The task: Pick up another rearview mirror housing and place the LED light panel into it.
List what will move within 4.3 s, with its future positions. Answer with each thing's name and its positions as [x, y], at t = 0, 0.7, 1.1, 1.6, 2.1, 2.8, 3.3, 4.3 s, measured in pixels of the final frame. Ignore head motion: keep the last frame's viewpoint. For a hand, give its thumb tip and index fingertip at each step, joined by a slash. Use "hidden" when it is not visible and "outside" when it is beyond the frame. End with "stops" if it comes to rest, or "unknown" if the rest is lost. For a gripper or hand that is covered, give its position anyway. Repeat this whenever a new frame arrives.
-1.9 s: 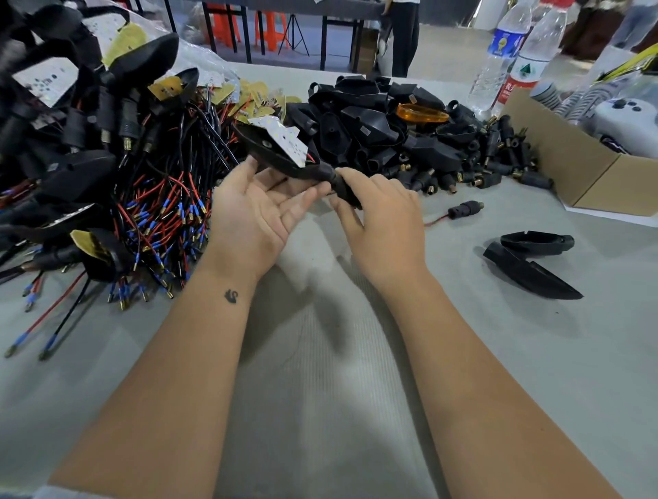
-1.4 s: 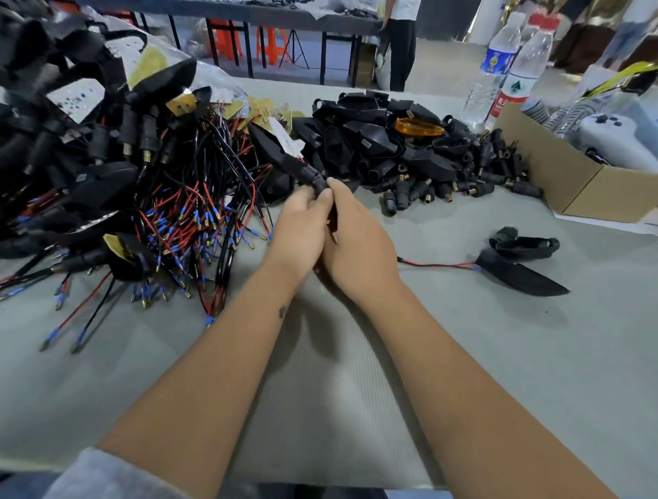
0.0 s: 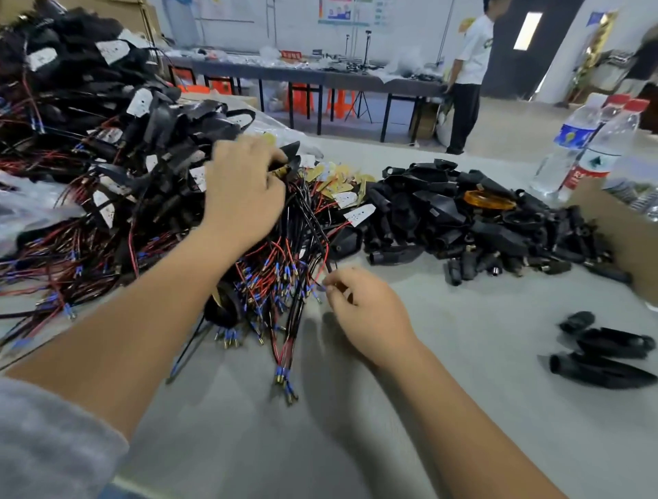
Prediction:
white LED panel with black and red wire: [359, 214] [359, 214] [362, 225] [380, 222] [391, 250] [529, 271] [561, 308] [569, 388]
left hand: [267, 176]/[280, 158] [317, 249]/[330, 242] [316, 246]/[335, 222] [329, 210]/[340, 212] [344, 245]/[351, 242] [424, 259]/[443, 257] [396, 270]/[405, 260] [367, 272]/[380, 254]
right hand: [330, 287]/[321, 284] [371, 291]/[359, 298] [372, 289]/[362, 298] [372, 287]/[361, 290] [375, 286]/[362, 288] [459, 248]/[439, 248] [443, 249]/[439, 253] [408, 270]/[405, 274]

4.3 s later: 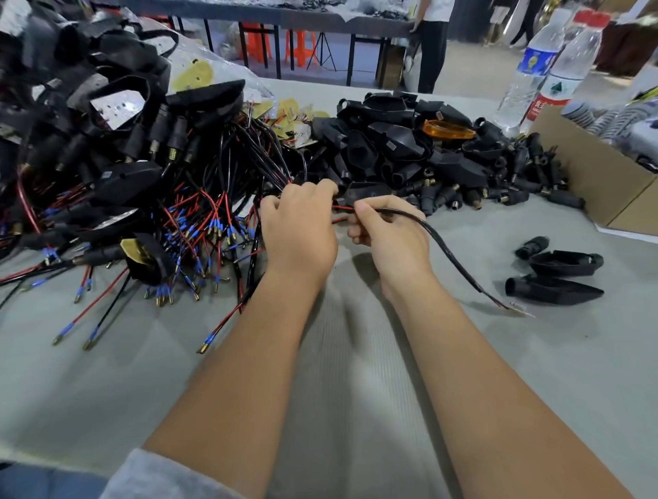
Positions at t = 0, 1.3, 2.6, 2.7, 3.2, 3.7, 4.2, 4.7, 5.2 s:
white LED panel with black and red wire: [519, 310] [468, 314] [525, 323] [529, 323] [538, 302] [552, 306] [556, 307] stops
left hand: [316, 212]/[331, 192] [296, 214]/[314, 194] [296, 205]/[285, 210] [307, 200]/[302, 186] [373, 174]/[393, 196] [368, 207]/[388, 211] [369, 200]/[381, 204] [375, 198]/[379, 196] [369, 194]/[377, 197]
right hand: [360, 206]/[356, 209] [333, 206]/[326, 207] [417, 169]/[402, 176] [414, 176]/[396, 190] [400, 198]/[393, 215] [413, 193]/[402, 200] [407, 193]/[397, 198] [399, 200]/[395, 200] [386, 200]/[393, 196]

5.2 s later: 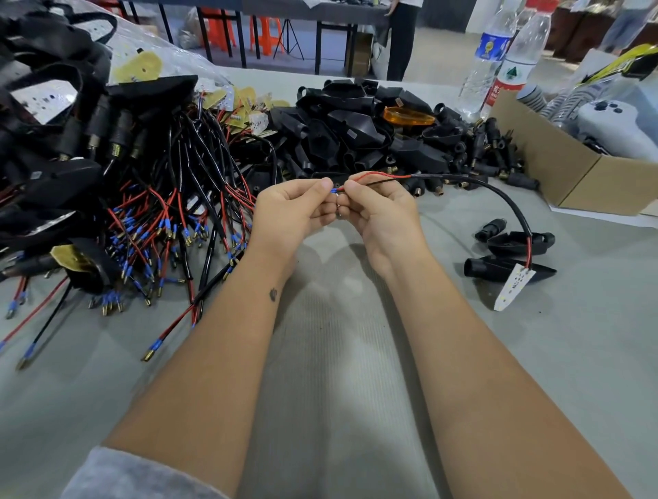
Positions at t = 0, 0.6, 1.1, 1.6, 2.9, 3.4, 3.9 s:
white LED panel with black and red wire: [513, 286] [523, 296] [500, 308] [507, 333] [528, 339] [521, 329] [510, 315]
black mirror housing shell: [329, 183] [329, 183] [340, 174] [347, 170] [359, 188] [360, 172] [365, 166]
left hand: [328, 184]/[335, 186] [331, 214]/[321, 188] [319, 188]/[323, 175] [328, 196]/[317, 172] [338, 193]/[344, 185] [317, 176]/[319, 167] [299, 163]/[316, 160]
right hand: [345, 189]/[351, 184] [374, 192]/[377, 187] [356, 187]/[358, 180] [349, 188]/[346, 178] [378, 172]/[359, 192] [339, 181]/[326, 183] [348, 180]/[342, 179]

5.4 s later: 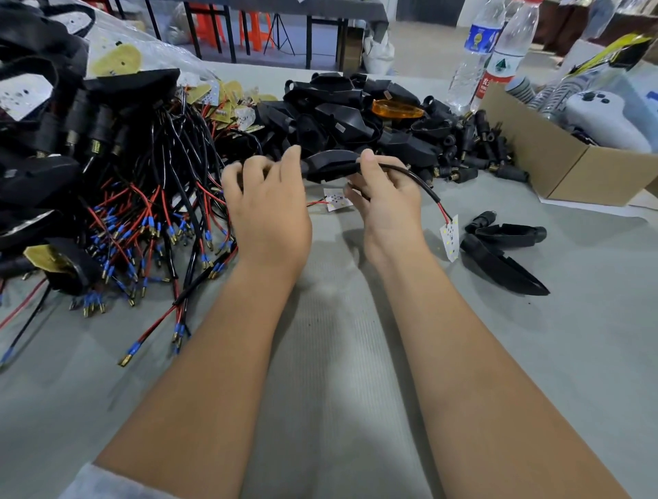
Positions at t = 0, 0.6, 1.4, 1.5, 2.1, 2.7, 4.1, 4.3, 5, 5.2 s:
white LED panel with black and red wire: [450, 238] [457, 238] [454, 217] [453, 211] [431, 218] [427, 189] [375, 177] [375, 177] [352, 183] [351, 183]
black mirror housing shell: [334, 165] [347, 160] [336, 171] [339, 169] [343, 163] [327, 171] [336, 179] [336, 178] [346, 184] [346, 184]
left hand: [278, 188]/[285, 145] [311, 181]/[304, 158] [293, 189]/[293, 191] [301, 193]/[297, 199] [294, 186]/[303, 175] [269, 176]/[277, 161] [302, 186]/[306, 166] [305, 189]/[307, 167] [315, 192]/[323, 182] [313, 190]/[321, 177]
right hand: [359, 158]/[358, 166] [371, 155]/[364, 165] [351, 159]/[349, 174] [344, 162]/[345, 176] [323, 171]/[321, 180] [357, 158]/[352, 161] [379, 176]/[379, 167] [370, 184]/[386, 164] [360, 175]/[361, 164] [362, 177]/[362, 171]

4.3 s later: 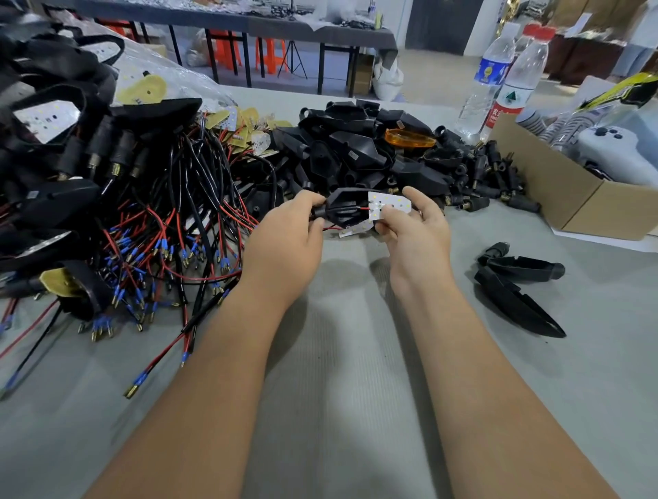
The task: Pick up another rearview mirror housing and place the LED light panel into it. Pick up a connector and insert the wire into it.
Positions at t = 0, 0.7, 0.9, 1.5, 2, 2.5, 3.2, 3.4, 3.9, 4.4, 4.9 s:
white LED panel with black and red wire: [389, 206] [366, 211] [365, 211] [362, 211] [353, 209] [319, 283] [320, 315] [319, 323] [319, 341] [354, 394] [369, 406]
black mirror housing shell: [350, 206] [360, 212] [360, 212] [366, 211] [352, 212] [321, 283] [321, 315] [321, 317] [323, 332] [348, 374] [350, 385]
black cylindrical connector with brass thread: hidden hidden hidden hidden hidden [376, 220] [384, 224] [389, 201] [342, 207] [323, 232] [382, 205]
left hand: [319, 216]/[321, 195] [328, 219]/[337, 209] [326, 217]/[335, 204] [322, 211]/[327, 179] [303, 189]/[326, 186] [297, 183]/[316, 179] [338, 225]/[357, 219] [335, 237]/[345, 229] [352, 244]/[362, 250] [286, 190]/[309, 194] [295, 193]/[315, 195]
right hand: [384, 212]/[399, 193] [374, 203]/[376, 193] [375, 206]/[376, 200] [365, 210]/[362, 204] [352, 211]/[354, 204] [313, 257]/[318, 274] [385, 230]/[396, 230] [395, 212]/[401, 213] [354, 210]/[357, 210] [332, 226]/[329, 226] [380, 193]/[363, 191]

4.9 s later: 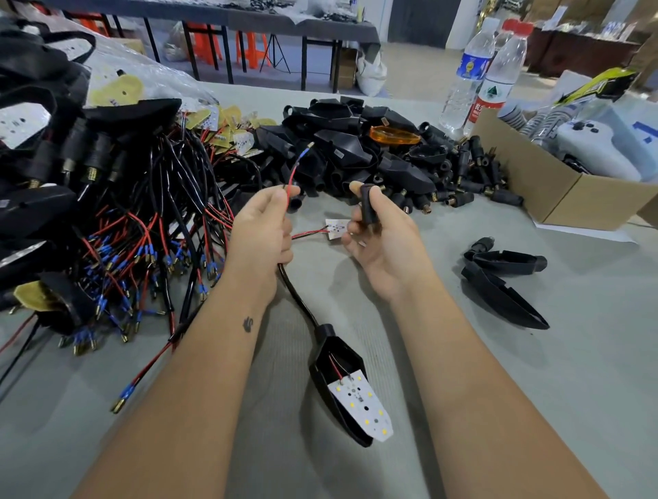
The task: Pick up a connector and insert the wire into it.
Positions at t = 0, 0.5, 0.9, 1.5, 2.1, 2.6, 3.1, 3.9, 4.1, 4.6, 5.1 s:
white LED panel with black and red wire: [361, 405] [358, 416] [356, 417] [361, 422] [364, 429] [362, 438] [354, 444] [355, 445] [356, 447] [355, 443] [352, 462]
black mirror housing shell: [341, 386] [339, 395] [339, 396] [340, 402] [343, 409] [344, 415] [342, 420] [343, 419] [343, 421] [343, 421] [346, 435]
black cylindrical connector with brass thread: [368, 205] [372, 198] [366, 196] [351, 208] [349, 212] [374, 203] [370, 198] [374, 205] [372, 208] [361, 207] [338, 215]
left hand: [279, 194]/[300, 196] [310, 198]/[321, 210] [309, 209]/[310, 202] [315, 215]/[332, 208] [317, 217]/[324, 218] [326, 214]/[330, 214] [319, 204]/[323, 212] [326, 215]/[328, 223] [324, 210]/[328, 219] [322, 205]/[326, 215] [307, 214]/[321, 210]
right hand: [366, 191]/[348, 191] [372, 184]/[362, 193] [369, 181]/[351, 193] [352, 193]/[341, 193] [326, 216]/[327, 217] [369, 193]/[371, 202] [374, 184]/[364, 196] [375, 188]/[366, 203] [371, 191]/[367, 205] [359, 188]/[354, 201] [343, 198]/[327, 207]

